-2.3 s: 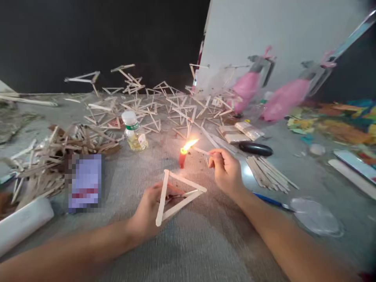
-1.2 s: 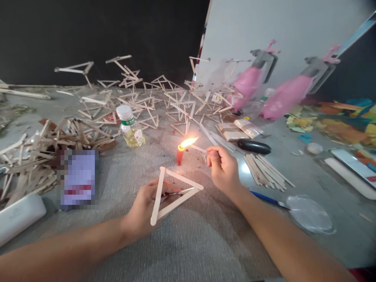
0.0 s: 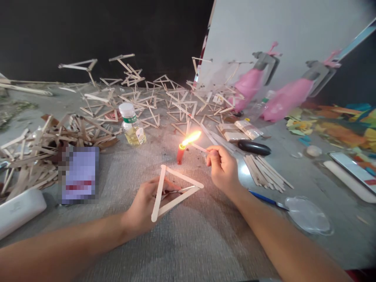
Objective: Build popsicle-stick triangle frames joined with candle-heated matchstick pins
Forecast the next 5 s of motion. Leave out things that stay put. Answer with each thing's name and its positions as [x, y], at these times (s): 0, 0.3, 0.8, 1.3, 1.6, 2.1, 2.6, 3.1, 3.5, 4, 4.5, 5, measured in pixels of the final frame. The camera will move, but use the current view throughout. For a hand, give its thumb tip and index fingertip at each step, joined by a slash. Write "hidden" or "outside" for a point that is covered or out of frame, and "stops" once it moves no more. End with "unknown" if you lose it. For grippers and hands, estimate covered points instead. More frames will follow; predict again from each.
thin white glue stick: [202, 150] [203, 150] [203, 149] [212, 146] [218, 149] [216, 156] [214, 161] [220, 162] [218, 163] [217, 163] [218, 166] [220, 171]
left hand: [182, 196]/[181, 197] [182, 198]/[181, 197] [182, 196]/[182, 195] [183, 198]/[182, 194] [179, 195]/[181, 195] [176, 192]/[178, 191] [179, 192]/[178, 191] [179, 191]/[175, 190] [180, 193]/[177, 191] [177, 191]/[176, 189] stops
right hand: [211, 152]/[205, 154] [211, 151]/[205, 153] [212, 151]/[205, 154] [219, 149]/[219, 149] [233, 142]/[232, 143] [223, 150]/[221, 153] [223, 156]/[214, 161] [225, 157]/[217, 162] [222, 157]/[215, 163] [220, 157]/[214, 163] [221, 163]/[213, 165] [223, 171]/[211, 171]

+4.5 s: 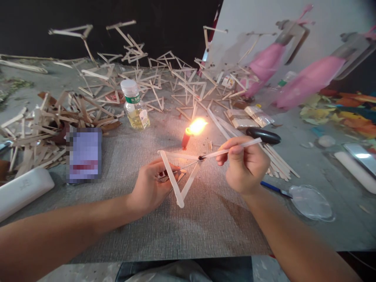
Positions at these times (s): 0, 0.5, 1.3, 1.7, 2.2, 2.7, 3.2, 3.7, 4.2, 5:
popsicle-stick triangle frame: [180, 172] [180, 170] [179, 167] [180, 165] [174, 167] [172, 167] [170, 172] [168, 172] [173, 169] [177, 166]
thin white glue stick: [230, 150] [231, 155] [229, 155] [228, 156] [235, 148] [223, 145] [221, 148] [218, 150] stops
right hand: [234, 146]/[224, 149] [235, 155]/[221, 155] [227, 154]/[220, 148] [227, 154]/[220, 153] [231, 146]/[227, 147] [221, 144]/[223, 147] [217, 146]/[220, 149] [193, 182]/[183, 171] [202, 162]/[202, 165] [211, 152]/[215, 157]

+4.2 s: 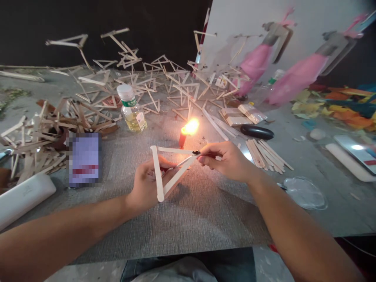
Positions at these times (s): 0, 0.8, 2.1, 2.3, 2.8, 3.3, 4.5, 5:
popsicle-stick triangle frame: [170, 168] [175, 165] [179, 169] [178, 167] [175, 165] [172, 166] [171, 169] [172, 170]
right hand: [198, 159]/[198, 162] [206, 149]/[210, 154] [211, 153]/[209, 162] [208, 162]/[205, 168] [196, 171]/[201, 181] [191, 172]/[193, 180] [192, 173]/[187, 177] [205, 164]/[207, 174]

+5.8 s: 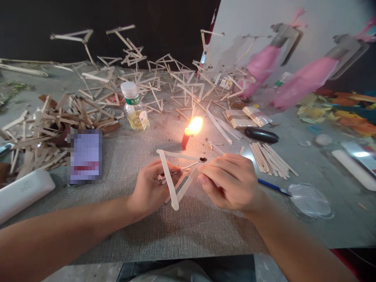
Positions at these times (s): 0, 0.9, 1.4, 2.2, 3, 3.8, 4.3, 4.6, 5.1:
right hand: [202, 175]/[201, 176] [213, 184]/[205, 174] [233, 154]/[230, 151] [192, 167]/[192, 171] [191, 165]/[191, 153] [193, 172]/[192, 170] stops

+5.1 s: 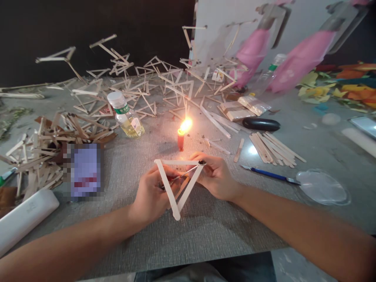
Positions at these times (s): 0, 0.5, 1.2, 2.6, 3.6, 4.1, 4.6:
popsicle-stick triangle frame: [179, 181] [178, 181] [177, 181] [175, 180] [179, 183] [183, 187] [186, 187]
right hand: [188, 174]/[186, 172] [188, 174]/[186, 172] [206, 177]/[206, 190] [197, 173]/[203, 191] [206, 152]/[205, 158] [205, 156]/[209, 165] [206, 156]/[207, 164]

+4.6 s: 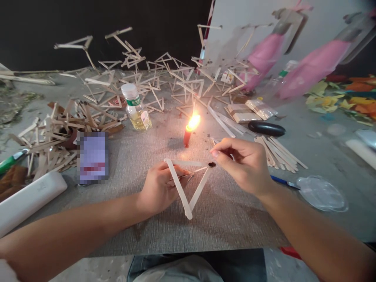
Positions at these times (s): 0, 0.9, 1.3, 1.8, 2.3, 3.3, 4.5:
popsicle-stick triangle frame: [190, 181] [189, 180] [187, 178] [186, 177] [185, 177] [189, 180] [182, 173]
right hand: [214, 152]/[214, 159] [209, 163]/[204, 165] [210, 170]/[206, 170] [212, 167]/[209, 169] [213, 164]/[212, 168] [206, 155]/[210, 160] [225, 142]/[222, 143]

